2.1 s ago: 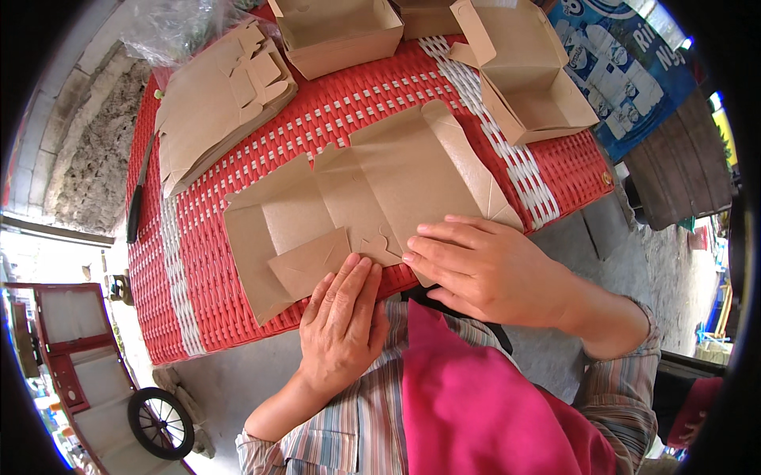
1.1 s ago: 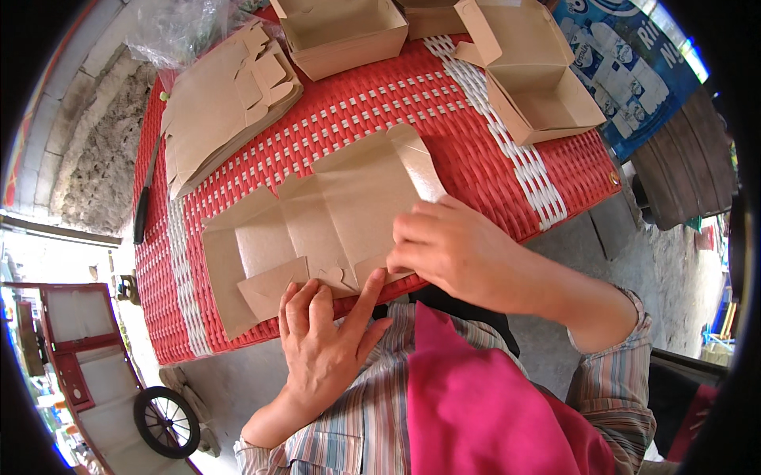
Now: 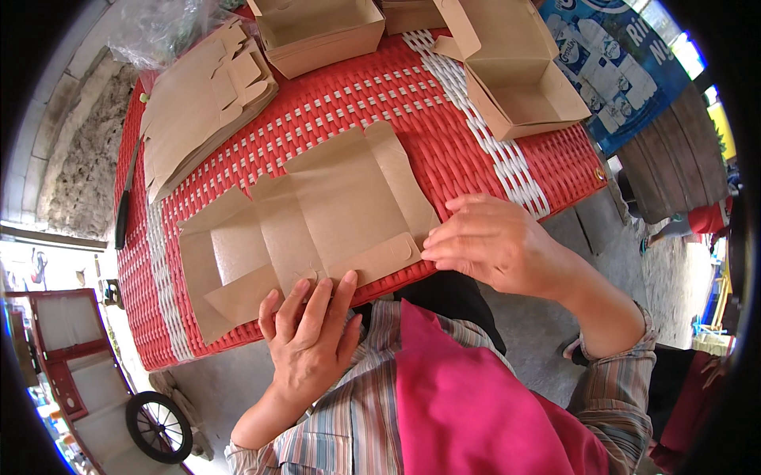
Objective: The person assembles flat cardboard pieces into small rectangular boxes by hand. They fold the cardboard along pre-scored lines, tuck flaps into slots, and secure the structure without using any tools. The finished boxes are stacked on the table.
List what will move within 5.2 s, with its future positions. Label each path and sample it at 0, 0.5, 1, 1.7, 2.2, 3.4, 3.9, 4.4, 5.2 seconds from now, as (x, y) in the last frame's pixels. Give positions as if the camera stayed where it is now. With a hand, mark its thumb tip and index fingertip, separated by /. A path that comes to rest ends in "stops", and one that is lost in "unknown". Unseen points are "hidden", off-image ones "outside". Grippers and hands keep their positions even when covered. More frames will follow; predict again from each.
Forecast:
brown cardboard food box: (309, 228) (308, 227) (306, 223) (296, 213) (254, 193) (123, 160) (183, 114) (172, 164) (166, 151)
left hand: (350, 319)/(349, 282) (343, 319)/(347, 284) (335, 319)/(337, 280) (240, 311)/(206, 284) (262, 302)/(264, 309) (182, 210)/(172, 174) (222, 178)/(213, 172) (227, 190)/(226, 181) (216, 190)/(215, 181)
right hand: (444, 268)/(428, 248) (438, 266)/(424, 245) (462, 250)/(448, 218) (444, 218)/(440, 207) (356, 269)/(344, 222) (236, 224)/(219, 218) (267, 204)/(272, 188) (263, 180)/(274, 163) (259, 170)/(268, 156)

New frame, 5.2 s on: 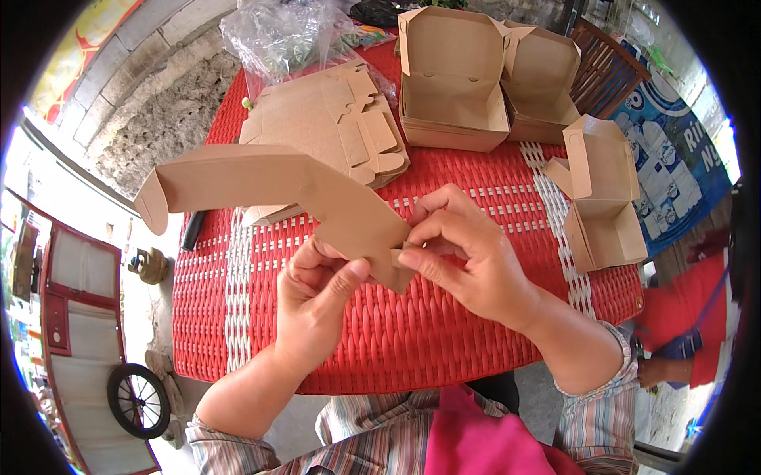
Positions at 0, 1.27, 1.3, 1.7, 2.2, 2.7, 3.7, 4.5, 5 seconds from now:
brown cardboard food box: (307, 199) (407, 158) (408, 158) (422, 144) (438, 169) (370, 199) (325, 217) (385, 159) (378, 154)
left hand: (356, 262)/(356, 252) (391, 301)/(395, 264) (391, 302)/(396, 265) (382, 296)/(395, 270) (383, 295)/(376, 267) (375, 296)/(370, 254) (326, 265)/(308, 214) (287, 204)/(303, 182) (320, 205)/(332, 188)
right hand: (403, 258)/(415, 249) (427, 237)/(412, 172) (426, 241)/(407, 178) (433, 243)/(405, 197) (426, 247)/(433, 206) (434, 249)/(422, 227) (427, 274)/(416, 185) (408, 244)/(389, 197) (395, 252)/(386, 163)

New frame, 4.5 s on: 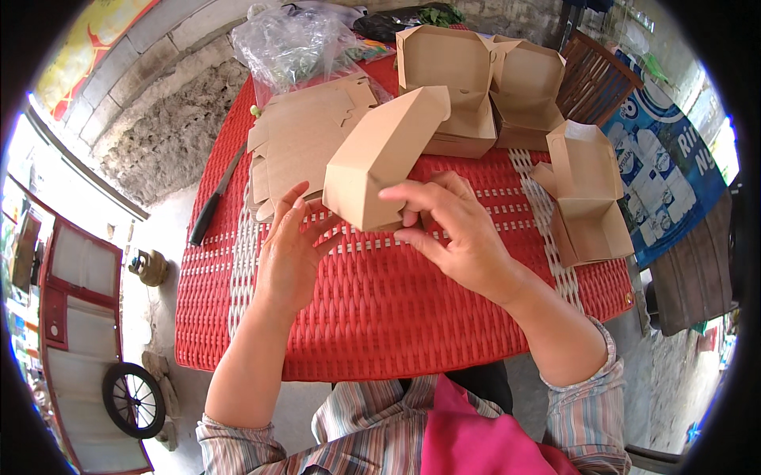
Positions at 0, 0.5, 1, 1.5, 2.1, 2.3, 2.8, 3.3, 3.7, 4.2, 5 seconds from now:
brown cardboard food box: (383, 160) (377, 157) (341, 162) (323, 187) (351, 204) (343, 202) (341, 194) (336, 192) (349, 227) (362, 242) (361, 236)
left hand: (294, 201)/(308, 183) (324, 202)/(335, 189) (274, 228)/(249, 190) (305, 228)/(307, 214) (360, 236)/(367, 235) (343, 226)/(354, 231) (342, 227)/(357, 228) (344, 226)/(361, 227) (359, 245)/(365, 249) (372, 255)/(374, 255) (362, 244)/(362, 241)
right hand: (403, 237)/(385, 192) (391, 245)/(383, 162) (409, 244)/(366, 214) (402, 248)/(377, 231) (398, 263)/(386, 242) (389, 269)/(383, 245) (393, 246)/(408, 243) (397, 243)/(406, 233) (390, 259)/(385, 218) (410, 257)/(390, 246) (401, 250)/(380, 229)

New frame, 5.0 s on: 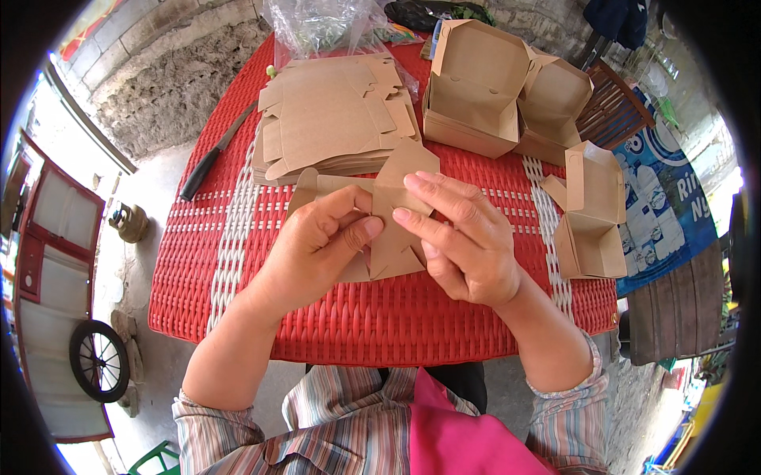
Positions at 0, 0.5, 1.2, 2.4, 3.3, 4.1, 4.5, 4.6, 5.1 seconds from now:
brown cardboard food box: (380, 211) (376, 207) (362, 196) (315, 204) (303, 194) (301, 195) (298, 207) (300, 208) (302, 175)
left hand: (379, 220)/(379, 217) (361, 206)/(356, 191) (368, 238)/(385, 209) (363, 216)/(363, 202) (362, 205)/(366, 190) (370, 211)/(373, 195) (369, 212)/(374, 202) stops
right hand: (420, 232)/(406, 207) (407, 227)/(424, 165) (396, 219)/(432, 137) (403, 213)/(400, 185) (398, 207)/(396, 194) (403, 210)/(399, 205) (398, 217)/(397, 208) (398, 219)/(396, 209) (403, 209)/(401, 204)

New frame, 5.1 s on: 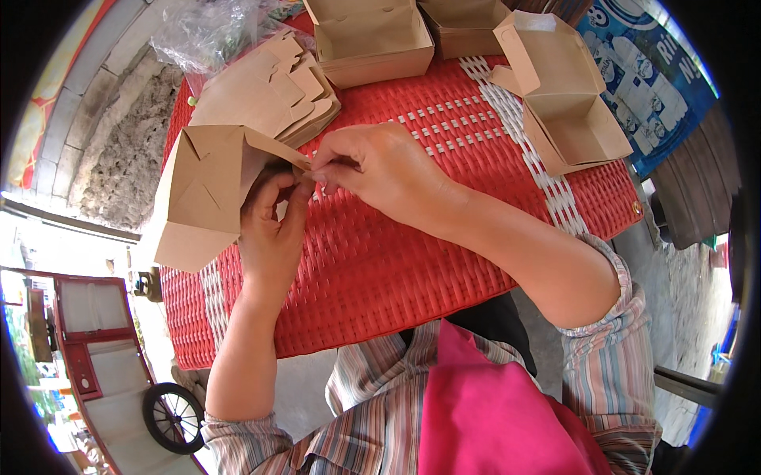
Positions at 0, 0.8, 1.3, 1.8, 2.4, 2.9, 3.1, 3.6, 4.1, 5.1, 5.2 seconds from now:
brown cardboard food box: (216, 190) (235, 194) (269, 173) (287, 124) (207, 131) (260, 143) (256, 155) (277, 193) (281, 187) (240, 197) (243, 193)
left hand: (302, 187)/(303, 182) (306, 190)/(310, 178) (306, 192)/(307, 179) (322, 198)/(309, 170) (233, 165)/(239, 165) (215, 122)/(214, 113) (196, 145)/(208, 138) (270, 160)/(257, 157) (294, 152)/(289, 142) (285, 150)/(272, 132) (290, 150)/(275, 131)
right hand: (323, 173)/(321, 169) (331, 176)/(333, 171) (342, 161)/(346, 152) (374, 108)/(380, 92) (322, 157)/(319, 103) (302, 140)/(257, 68) (312, 158)/(255, 101) (321, 138)/(306, 111) (316, 126)/(313, 114) stops

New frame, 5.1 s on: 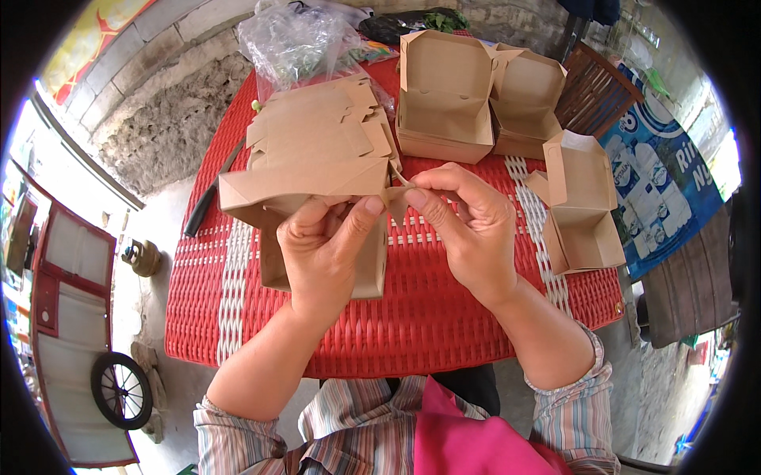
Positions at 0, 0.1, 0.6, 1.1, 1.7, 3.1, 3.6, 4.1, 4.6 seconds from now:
brown cardboard food box: (321, 228) (325, 226) (326, 224) (329, 216) (401, 206) (403, 243) (405, 239) (403, 246) (396, 253)
left hand: (373, 205)/(366, 185) (377, 206)/(368, 185) (383, 200)/(376, 186) (372, 202)/(387, 177) (339, 190)/(336, 153) (328, 169)/(338, 132) (336, 171)/(359, 147) (341, 169)/(360, 172) (335, 178)/(336, 216)
right hand: (406, 198)/(409, 186) (406, 199)/(410, 188) (403, 192)/(405, 182) (408, 184)/(416, 170) (459, 156)/(473, 149) (467, 147)/(432, 124) (453, 153)/(427, 120) (441, 162)/(417, 147) (439, 172)/(435, 201)

